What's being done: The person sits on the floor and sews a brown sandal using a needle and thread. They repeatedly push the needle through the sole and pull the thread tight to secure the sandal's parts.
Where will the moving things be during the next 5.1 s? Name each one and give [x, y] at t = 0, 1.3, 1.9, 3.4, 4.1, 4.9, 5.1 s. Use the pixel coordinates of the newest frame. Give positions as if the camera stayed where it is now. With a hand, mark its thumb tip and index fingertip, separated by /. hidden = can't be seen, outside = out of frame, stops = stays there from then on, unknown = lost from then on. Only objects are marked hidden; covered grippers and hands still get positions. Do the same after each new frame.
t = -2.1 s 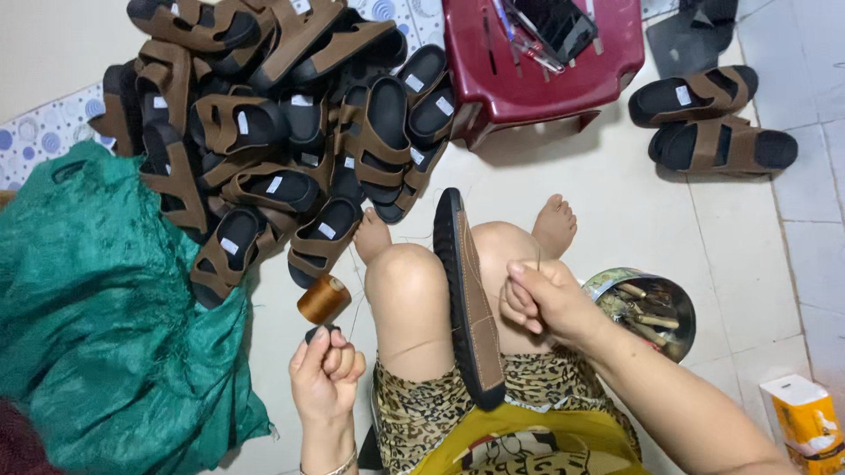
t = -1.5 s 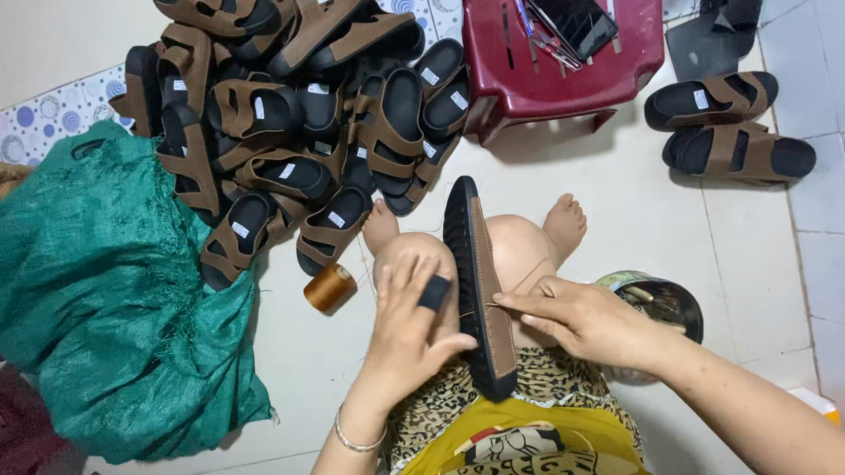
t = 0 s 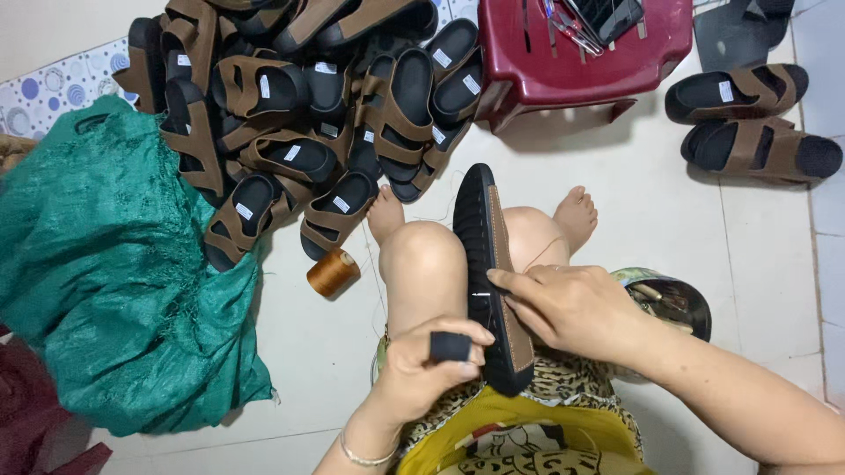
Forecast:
brown sandal with black sole: [492, 281] [490, 281] [488, 283] [502, 323] [500, 372] [501, 324] [503, 327]
sewing awl needle: [499, 296] [508, 300] [504, 297] [543, 337] [545, 352] [544, 359] [540, 341]
brown sewing thread: [473, 298] [488, 305] [475, 297] [527, 338] [507, 360] [524, 348] [518, 339]
left hand: [481, 365]/[484, 350] [485, 326]/[472, 283] [479, 315]/[467, 255] [518, 365]/[471, 296] [442, 393]/[441, 373] [528, 393]/[470, 320] [532, 402]/[479, 325]
right hand: [514, 303]/[495, 275] [540, 317]/[506, 295] [505, 306]/[496, 278] [539, 328]/[533, 309] [536, 341]/[532, 330] [545, 335]/[534, 312] [534, 327]/[531, 317]

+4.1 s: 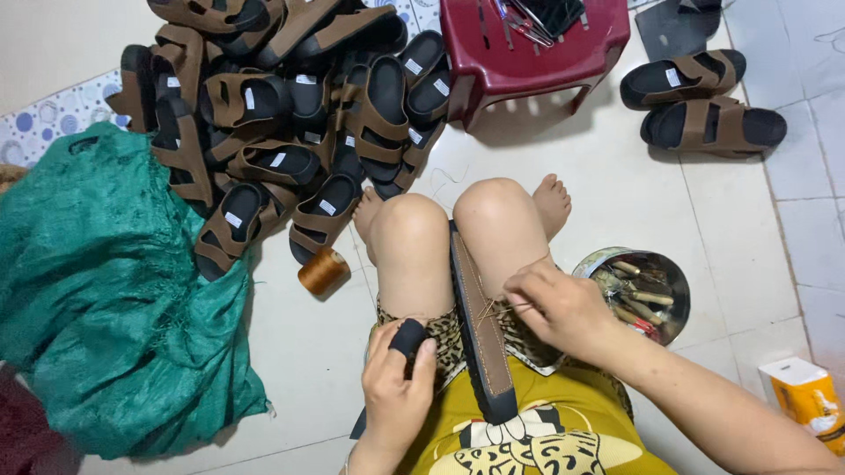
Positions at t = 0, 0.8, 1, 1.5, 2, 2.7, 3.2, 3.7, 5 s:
brown sandal with black sole: [481, 323] [479, 280] [481, 286] [479, 287] [466, 267] [469, 283] [468, 280] [468, 276] [478, 281]
sewing awl needle: [523, 306] [520, 307] [517, 296] [599, 260] [530, 287] [494, 286] [488, 291] [485, 289] [556, 262]
brown sewing thread: [486, 311] [501, 300] [497, 297] [491, 297] [448, 296] [449, 293] [450, 293] [449, 295] [478, 285]
left hand: [425, 342]/[423, 325] [509, 344]/[450, 281] [513, 351]/[460, 287] [429, 311]/[455, 299] [328, 223]/[349, 223] [442, 313]/[428, 263] [466, 330]/[450, 248] [476, 325]/[450, 253] [408, 302]/[406, 276]
right hand: [513, 297]/[509, 287] [520, 286]/[506, 264] [511, 284]/[507, 275] [571, 260]/[565, 228] [501, 281]/[490, 319] [522, 302]/[488, 275] [520, 301]/[482, 283] [506, 300]/[491, 286] [584, 255]/[538, 253]

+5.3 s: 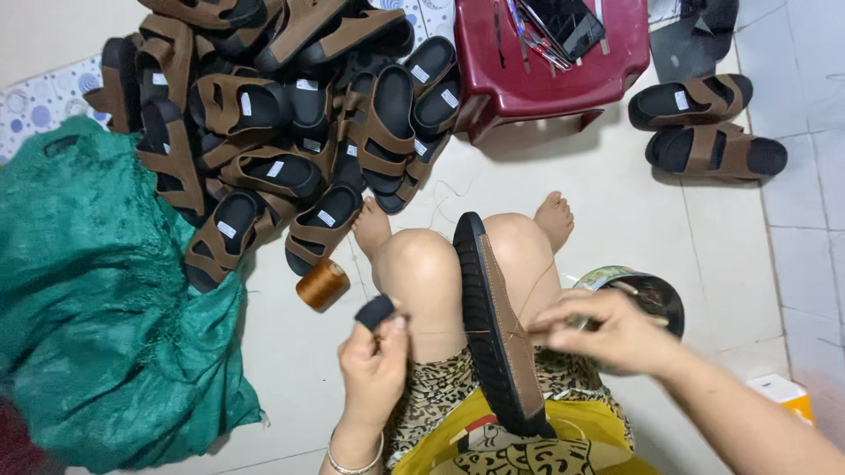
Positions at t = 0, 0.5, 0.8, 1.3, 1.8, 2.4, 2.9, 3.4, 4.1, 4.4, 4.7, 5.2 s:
sewing awl needle: [573, 322] [538, 347] [523, 325] [692, 235] [573, 335] [572, 292] [515, 324] [509, 320] [510, 324] [617, 310] [570, 321] [557, 339]
brown sewing thread: [504, 332] [508, 331] [498, 330] [502, 331] [468, 326] [472, 323] [478, 330] [472, 330] [472, 326] [506, 321] [512, 324] [506, 334]
left hand: [400, 324]/[399, 304] [436, 346]/[433, 317] [465, 356]/[464, 331] [373, 319]/[384, 324] [326, 257]/[354, 271] [344, 290]/[335, 275] [494, 363]/[464, 277] [492, 356]/[465, 277] [456, 326]/[450, 337] [435, 329]/[436, 313] [405, 315]/[390, 285] [467, 354]/[446, 346]
right hand: [547, 343]/[529, 328] [544, 347]/[555, 348] [545, 317]/[524, 299] [666, 227]/[664, 206] [540, 342]/[523, 363] [571, 289]/[539, 264] [542, 337]/[504, 318] [522, 336]/[504, 316] [518, 338]/[502, 299] [608, 323]/[569, 278] [545, 337]/[544, 348] [528, 354]/[533, 365]

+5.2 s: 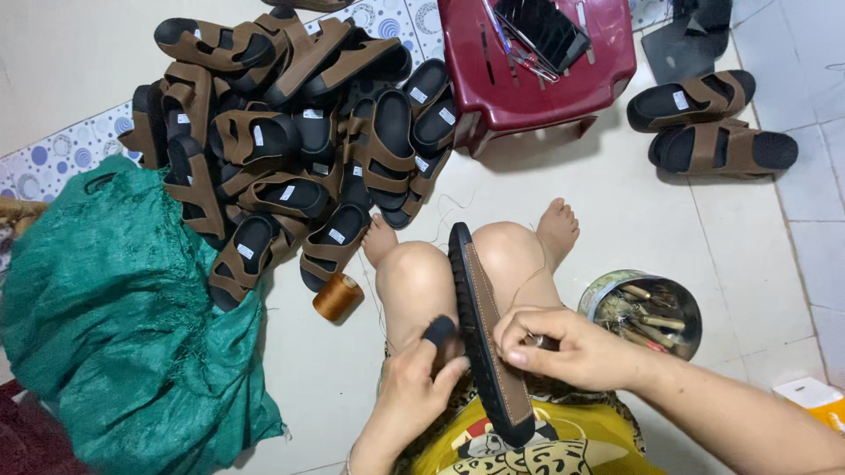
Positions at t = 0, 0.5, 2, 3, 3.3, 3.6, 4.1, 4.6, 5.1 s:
brown sandal with black sole: [490, 335] [486, 333] [473, 311] [483, 330] [484, 331] [485, 330] [492, 334] [485, 332] [492, 334]
sewing awl needle: [535, 340] [500, 327] [556, 338] [500, 319] [493, 318] [487, 318] [496, 318] [570, 318] [546, 325]
brown sewing thread: [494, 338] [469, 329] [456, 318] [464, 327] [464, 328] [465, 326] [463, 321] [487, 316] [489, 323]
left hand: [462, 360]/[442, 353] [144, 350]/[153, 338] [345, 247]/[364, 239] [475, 357]/[452, 282] [479, 357]/[456, 283] [479, 354]/[456, 285] [430, 350]/[438, 355] [436, 316]/[426, 315] [525, 359]/[502, 371]
right hand: [507, 356]/[514, 367] [516, 323]/[506, 310] [521, 336]/[503, 363] [522, 333]/[488, 314] [519, 336]/[490, 316] [492, 330]/[502, 317] [500, 329]/[484, 297] [570, 315]/[544, 281] [526, 315]/[511, 328]

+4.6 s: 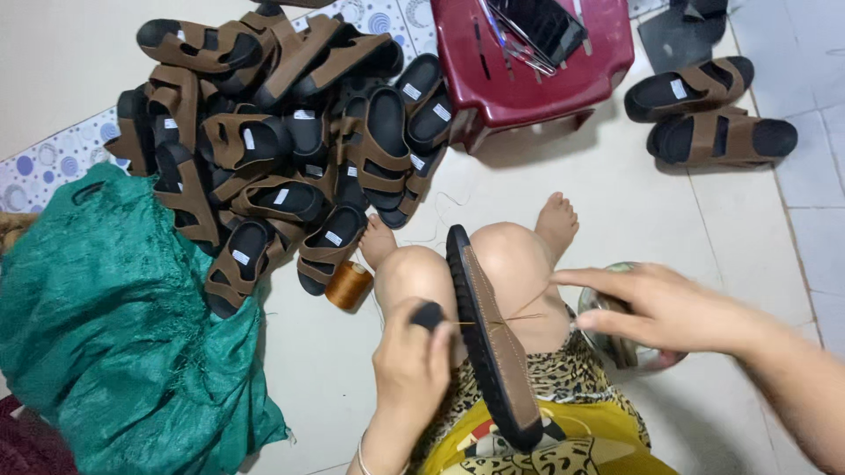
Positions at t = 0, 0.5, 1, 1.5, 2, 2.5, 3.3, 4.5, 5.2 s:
sewing awl needle: [578, 323] [555, 332] [710, 174] [540, 370] [557, 289] [507, 318] [489, 308] [561, 307] [725, 158]
brown sewing thread: [494, 322] [496, 330] [503, 325] [472, 313] [469, 309] [466, 318] [470, 319] [493, 316] [495, 317]
left hand: [442, 324]/[431, 323] [533, 366]/[510, 378] [464, 376]/[449, 418] [383, 244]/[396, 231] [338, 231]/[354, 234] [461, 339]/[440, 296] [487, 344]/[462, 308] [385, 308]/[377, 291] [454, 388]/[476, 394]
right hand: [579, 320]/[550, 284] [534, 322]/[519, 335] [689, 166]/[685, 158] [535, 372]/[536, 374] [536, 253]/[543, 302] [526, 333]/[490, 311] [495, 320]/[494, 301] [536, 328]/[536, 340] [704, 151]/[695, 141]

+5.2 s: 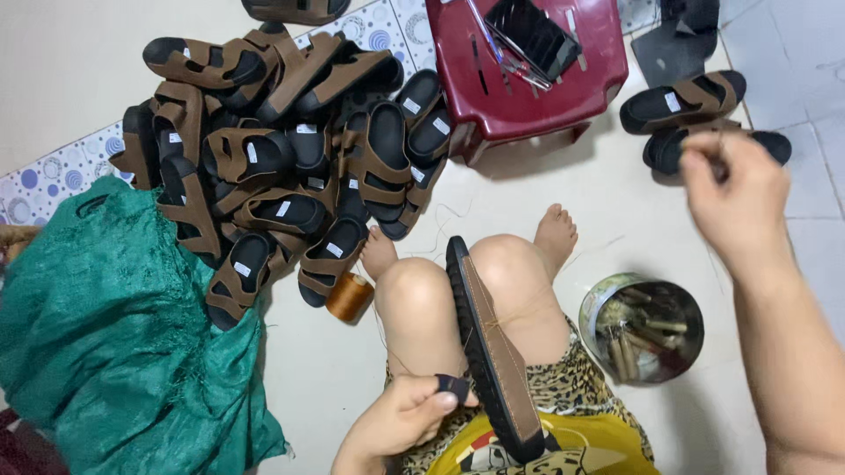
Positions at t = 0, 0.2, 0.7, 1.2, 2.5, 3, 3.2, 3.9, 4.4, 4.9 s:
brown sandal with black sole: [492, 350] [497, 342] [489, 332] [493, 336] stops
sewing awl needle: [716, 164] [563, 310] [526, 322] [573, 259] [491, 305] [501, 307] [580, 290] [498, 312] [546, 304] [524, 294]
brown sewing thread: [492, 323] [490, 319] [459, 316] [471, 313] [457, 312] [476, 312] [489, 307] [487, 313] [489, 313] [491, 307]
left hand: [452, 394]/[475, 400] [397, 317]/[424, 290] [282, 259]/[307, 271] [318, 299]/[305, 282] [449, 330]/[437, 330] [464, 327]/[455, 295] [436, 326]/[430, 297] [458, 331]/[461, 309] [464, 340]/[465, 321] [462, 337]/[442, 358]
right hand: [695, 156]/[687, 147] [525, 324]/[504, 277] [513, 285]/[506, 326] [578, 271]/[551, 233] [495, 318]/[485, 290] [517, 321]/[493, 300] [582, 296]/[550, 263] [525, 297]/[498, 278] [514, 317]/[519, 328] [529, 288]/[529, 291]

